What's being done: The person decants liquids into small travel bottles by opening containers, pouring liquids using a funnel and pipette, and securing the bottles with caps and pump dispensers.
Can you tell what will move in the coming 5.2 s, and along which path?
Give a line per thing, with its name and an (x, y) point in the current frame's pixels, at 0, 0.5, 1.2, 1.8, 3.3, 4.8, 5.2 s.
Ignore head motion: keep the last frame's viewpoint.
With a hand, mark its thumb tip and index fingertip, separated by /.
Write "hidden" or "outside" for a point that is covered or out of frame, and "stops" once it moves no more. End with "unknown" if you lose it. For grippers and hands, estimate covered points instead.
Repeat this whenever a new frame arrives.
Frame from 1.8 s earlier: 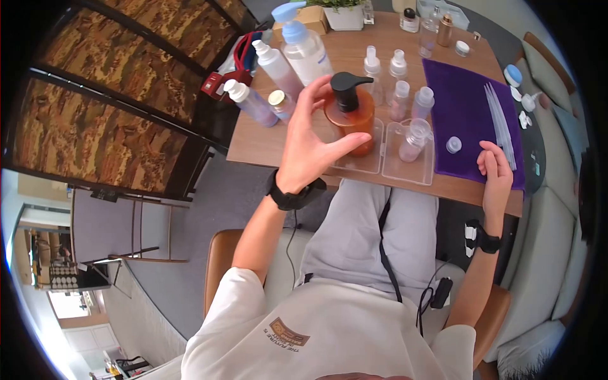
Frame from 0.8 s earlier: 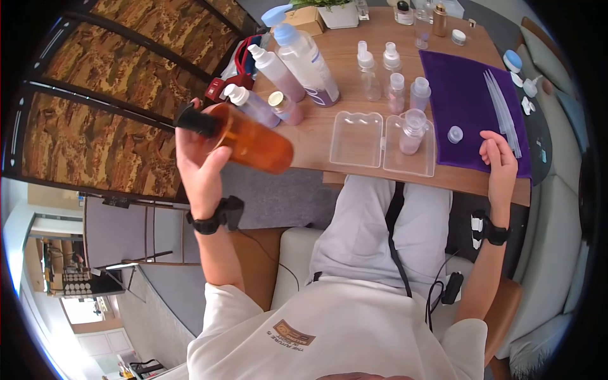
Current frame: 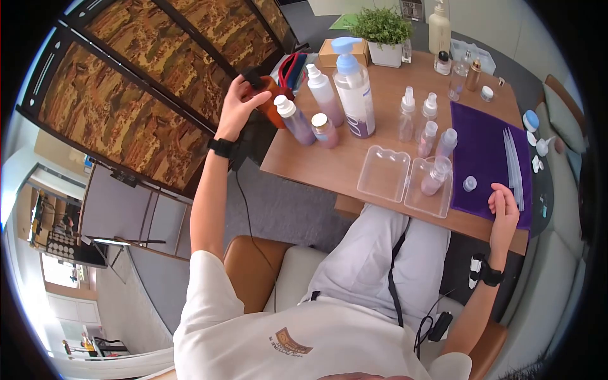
amber pump bottle: (269, 99) (292, 96) (301, 96) (304, 106) stops
small clear funnel: (443, 164) (443, 164) (443, 164) (443, 164) (443, 164) (487, 188) hidden
left hand: (268, 93)/(254, 75) (286, 93)/(283, 75) (284, 84)/(288, 81) (261, 86)/(267, 78) (312, 135)/(319, 168) (317, 136)/(323, 168) (319, 136)/(323, 167)
right hand: (497, 191)/(491, 186) (497, 190)/(490, 186) (495, 191)/(489, 186) (494, 190)/(489, 185) (461, 179)/(457, 181) (492, 192)/(494, 185) (470, 189)/(473, 176)

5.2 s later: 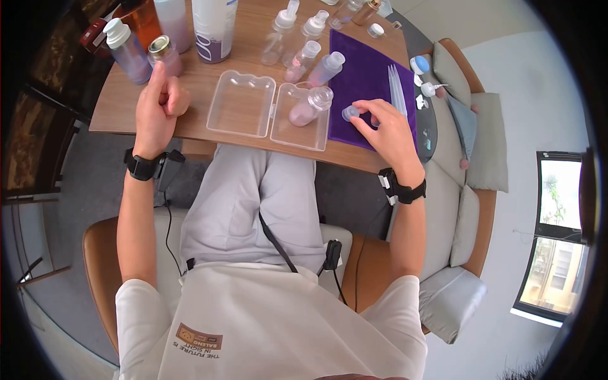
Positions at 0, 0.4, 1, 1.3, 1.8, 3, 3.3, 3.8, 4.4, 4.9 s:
small translucent bottle cap: (350, 113) (357, 109) (335, 91) (326, 94) (323, 96) (323, 95) (325, 93) (326, 93) (328, 92) (389, 18)
clear travel bottle with pink liquid: (308, 108) (308, 108) (314, 98) (310, 100) (307, 103) (309, 105) (308, 104) (309, 103) (311, 107) (366, 34)
left hand: (157, 65)/(162, 108) (182, 70)/(185, 99) (317, 121)/(315, 85) (315, 119)/(310, 86) (317, 120)/(309, 91) (316, 121)/(307, 90) (316, 120)/(308, 90) (316, 120)/(310, 91) (256, 93)/(260, 63) (180, 81)/(190, 81)
right hand: (355, 120)/(358, 107) (360, 115)/(362, 98) (346, 103)/(335, 79) (338, 104)/(324, 83) (326, 92)/(343, 84) (321, 92)/(339, 85) (328, 102)/(331, 85) (327, 103)/(336, 89) (329, 105)/(336, 88) (390, 23)/(396, 20)

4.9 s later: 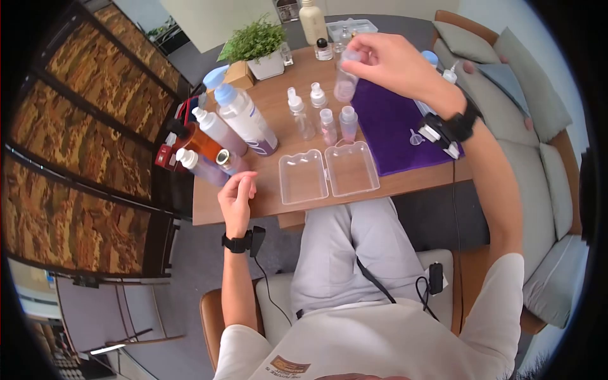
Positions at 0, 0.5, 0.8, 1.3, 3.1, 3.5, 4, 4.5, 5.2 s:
small translucent bottle cap: (351, 57) (338, 93) stops
clear travel bottle with pink liquid: (346, 83) (340, 103) stops
right hand: (347, 67)/(355, 56) (336, 99)/(346, 89) (337, 98)/(348, 86) (389, 149)/(415, 158) (391, 158)/(413, 168) (392, 157)/(414, 168) (391, 157)/(412, 168) (390, 159)/(411, 169) (387, 160)/(410, 170)

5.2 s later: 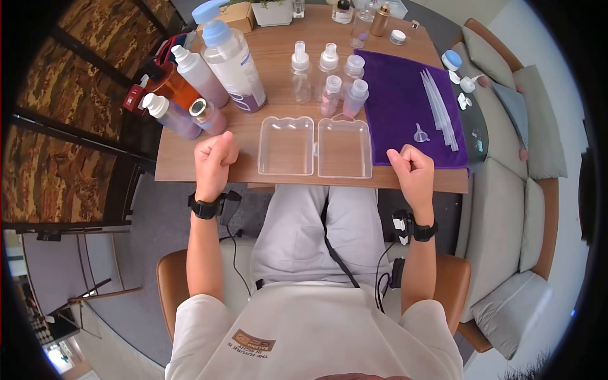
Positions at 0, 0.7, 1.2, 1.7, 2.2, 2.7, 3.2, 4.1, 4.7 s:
empty clear travel spray bottle: (327, 72) (327, 72) (327, 72) (327, 72) (327, 72) (327, 72) (327, 72) (327, 72) (325, 59)
white spray pump head with tube: (330, 54) (330, 54) (330, 54) (330, 54) (330, 54) (330, 54) (330, 54) (330, 54) (339, 31)
left hand: (226, 134)/(218, 161) (227, 134)/(220, 161) (227, 134)/(220, 162) (227, 134)/(220, 162) (228, 134)/(220, 161) (160, 84)/(155, 83) (181, 76)/(179, 50) (178, 71)/(184, 52) (258, 149)/(259, 133)

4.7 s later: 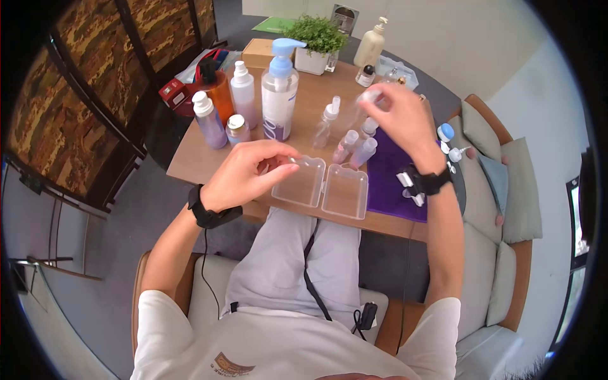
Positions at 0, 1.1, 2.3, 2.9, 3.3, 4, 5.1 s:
small clear funnel: (408, 192) (408, 192) (408, 192) (408, 192) (408, 192) (408, 192) (400, 176)
empty clear travel spray bottle: (355, 116) (358, 182) (355, 182) (353, 180) (352, 185) stops
white spray pump head with tube: (371, 97) (376, 165) (460, 160) (426, 201) (424, 201) (423, 200) hidden
left hand: (292, 170)/(295, 159) (360, 184)/(359, 161) (359, 186)/(355, 166) (354, 194)/(354, 170) (339, 192)/(341, 170) (321, 214)/(323, 206) (307, 208)/(305, 200)
right hand: (365, 105)/(374, 99) (373, 178)/(376, 160) (451, 166)/(451, 153) (419, 198)/(428, 195) (422, 197)/(426, 192) (415, 198)/(418, 197) (411, 180)/(403, 185)

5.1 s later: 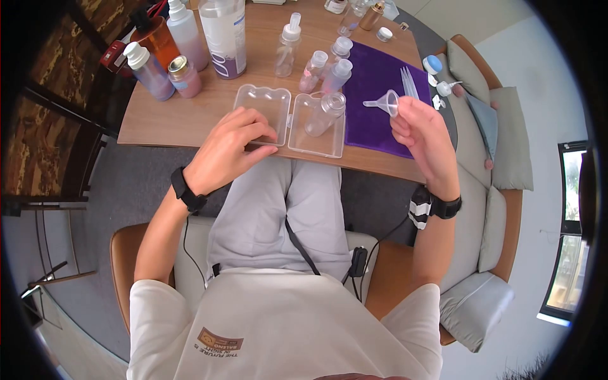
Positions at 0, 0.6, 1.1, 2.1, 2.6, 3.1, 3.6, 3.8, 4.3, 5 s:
small clear funnel: (386, 103) (351, 94) (341, 96) stops
tall frosted white spray bottle: (187, 35) (187, 35) (187, 35) (187, 35) (187, 35) (188, 37) outside outside (237, 65) (277, 64)
left hand: (270, 148)/(267, 140) (261, 153)/(258, 140) (253, 152)/(251, 142) (150, 74)/(148, 45) (170, 31)/(166, 5) (180, 32)/outside outside unknown
right hand: (401, 106)/(390, 113) (365, 94)/(357, 103) (359, 102)/(351, 97) (342, 137)/(352, 99) (366, 154)/(373, 121) (369, 156)/(375, 126) (386, 151)/(393, 123) (400, 142)/(404, 120) (287, 130)/(309, 94) (303, 82)/(329, 61)

